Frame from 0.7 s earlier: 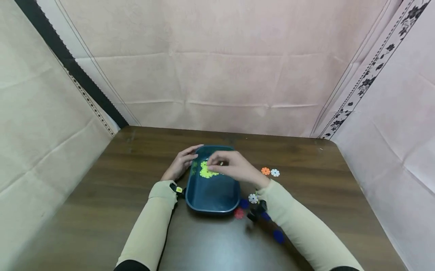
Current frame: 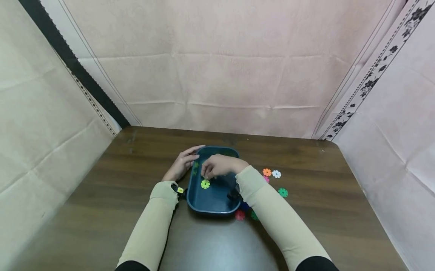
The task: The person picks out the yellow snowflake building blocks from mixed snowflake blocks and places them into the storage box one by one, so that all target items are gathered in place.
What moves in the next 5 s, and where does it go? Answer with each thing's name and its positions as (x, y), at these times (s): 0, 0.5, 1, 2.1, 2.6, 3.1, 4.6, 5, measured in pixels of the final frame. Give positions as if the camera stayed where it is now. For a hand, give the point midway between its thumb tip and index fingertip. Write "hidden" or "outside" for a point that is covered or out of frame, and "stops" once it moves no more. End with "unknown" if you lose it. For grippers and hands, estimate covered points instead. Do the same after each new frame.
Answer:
right hand: (202, 177) (229, 172) (271, 187) (263, 197) stops

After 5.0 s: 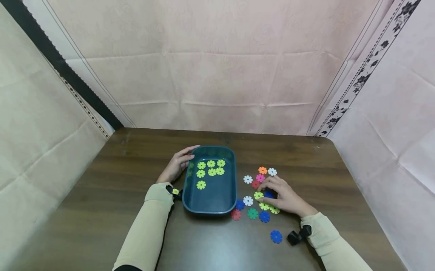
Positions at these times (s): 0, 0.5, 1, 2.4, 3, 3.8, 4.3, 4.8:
yellow snowflake block: (258, 196) (259, 195) (260, 195) (261, 190) (261, 186) (215, 182) (211, 182) (211, 182)
right hand: (256, 197) (257, 196) (258, 196) (261, 189) (261, 186) (212, 180) (210, 175) (227, 178)

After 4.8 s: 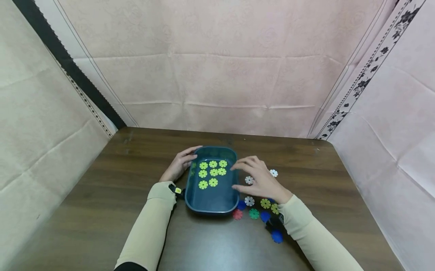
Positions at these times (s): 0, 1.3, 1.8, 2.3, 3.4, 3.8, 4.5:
yellow snowflake block: (276, 209) (276, 209) (276, 209) (275, 208) (279, 206) (279, 205) (272, 199)
right hand: (230, 178) (282, 182) (281, 203) (276, 208) (276, 207) (277, 204) (271, 197)

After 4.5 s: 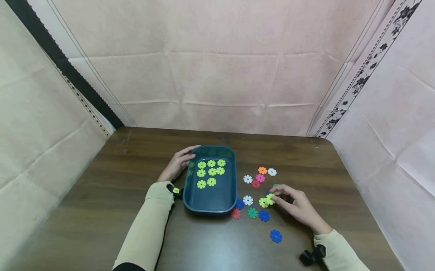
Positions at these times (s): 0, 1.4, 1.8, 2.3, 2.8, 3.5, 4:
yellow snowflake block: (271, 199) (221, 182) stops
right hand: (270, 196) (231, 163) (239, 164) (257, 176) (270, 195) (263, 204) (265, 201)

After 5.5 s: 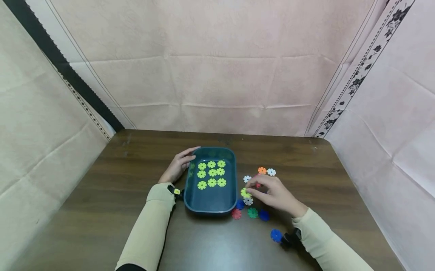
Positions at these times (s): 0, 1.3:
yellow snowflake block: (245, 193) (197, 198)
right hand: (245, 192) (196, 191)

